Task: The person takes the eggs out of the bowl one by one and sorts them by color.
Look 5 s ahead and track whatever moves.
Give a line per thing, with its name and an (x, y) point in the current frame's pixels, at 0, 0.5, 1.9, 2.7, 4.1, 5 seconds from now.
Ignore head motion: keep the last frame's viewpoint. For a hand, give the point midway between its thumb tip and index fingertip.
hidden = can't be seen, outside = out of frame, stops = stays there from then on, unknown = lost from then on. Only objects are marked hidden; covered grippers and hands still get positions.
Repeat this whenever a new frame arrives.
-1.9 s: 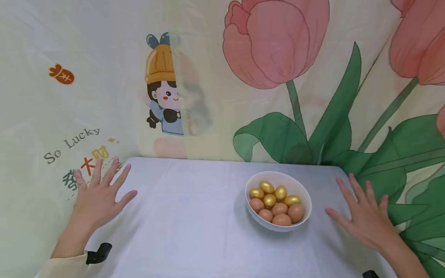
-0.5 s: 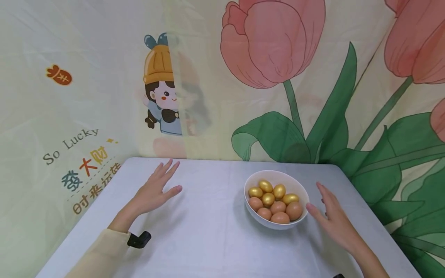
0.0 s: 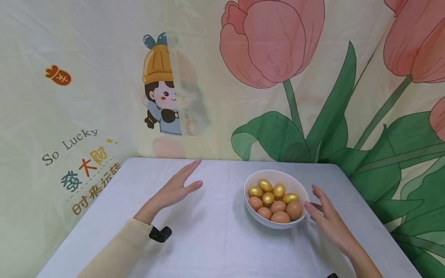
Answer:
golden egg: (279, 191) (279, 191) (279, 191) (279, 191) (283, 194) (278, 181)
left hand: (200, 171) (225, 170) (277, 184) (281, 190) (284, 195) (280, 180)
right hand: (308, 194) (306, 195) (301, 200) stops

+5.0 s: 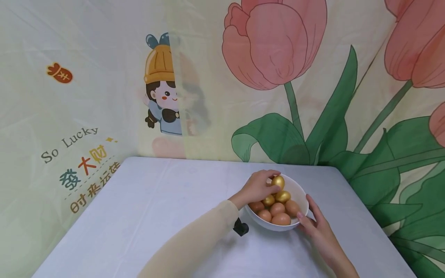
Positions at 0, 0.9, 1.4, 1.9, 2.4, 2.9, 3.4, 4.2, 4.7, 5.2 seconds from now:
golden egg: (278, 183) (249, 170) (229, 178) (223, 187) stops
left hand: (279, 182) (250, 169) (230, 178) (223, 186) (223, 189) (223, 188) (223, 188) (226, 176) (248, 174) (269, 182)

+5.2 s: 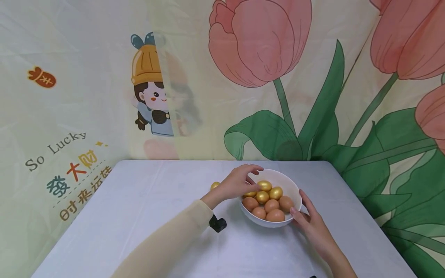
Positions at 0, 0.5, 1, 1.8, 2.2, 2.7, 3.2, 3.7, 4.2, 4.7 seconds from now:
golden egg: (276, 193) (276, 193) (276, 193) (278, 192) (280, 192) (281, 193) (278, 190) (273, 187) (267, 181) (249, 172)
left hand: (262, 180) (270, 185) (274, 189) (279, 191) (281, 193) (282, 194) (280, 190) (275, 185) (267, 178) (249, 170)

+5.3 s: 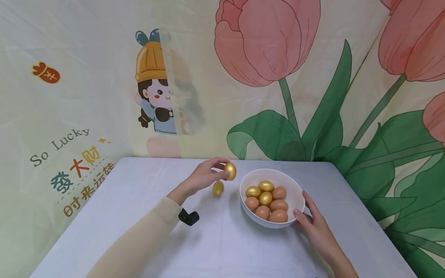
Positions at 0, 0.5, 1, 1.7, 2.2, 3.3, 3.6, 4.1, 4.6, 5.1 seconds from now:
golden egg: (229, 171) (214, 175) (206, 179) (205, 188) stops
left hand: (229, 169) (213, 172) (204, 177) (204, 186) (205, 185) (204, 184) (202, 181) (212, 168) (239, 164) (261, 178)

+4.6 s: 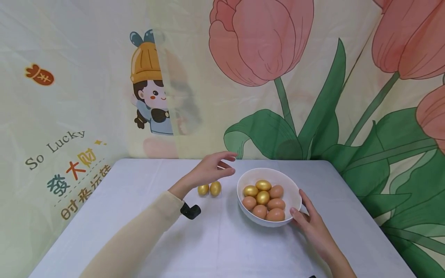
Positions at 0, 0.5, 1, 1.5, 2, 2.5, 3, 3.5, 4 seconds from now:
golden egg: (263, 198) (263, 198) (263, 198) (266, 199) (271, 200) (272, 202) (272, 201) (273, 198) (274, 195)
left hand: (235, 164) (258, 178) (266, 189) (267, 193) (273, 200) (274, 203) (275, 202) (275, 198) (276, 195)

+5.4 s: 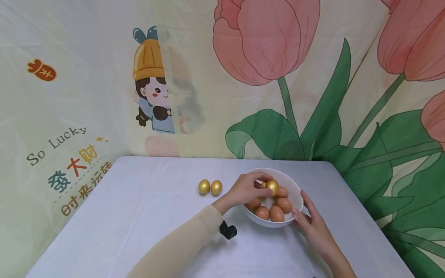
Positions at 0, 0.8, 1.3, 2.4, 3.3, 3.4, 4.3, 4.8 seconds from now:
golden egg: (272, 188) (248, 177) (219, 174) (191, 183) (193, 187) stops
left hand: (273, 187) (247, 177) (218, 173) (189, 181) (192, 185) (192, 185) (192, 185) (190, 178)

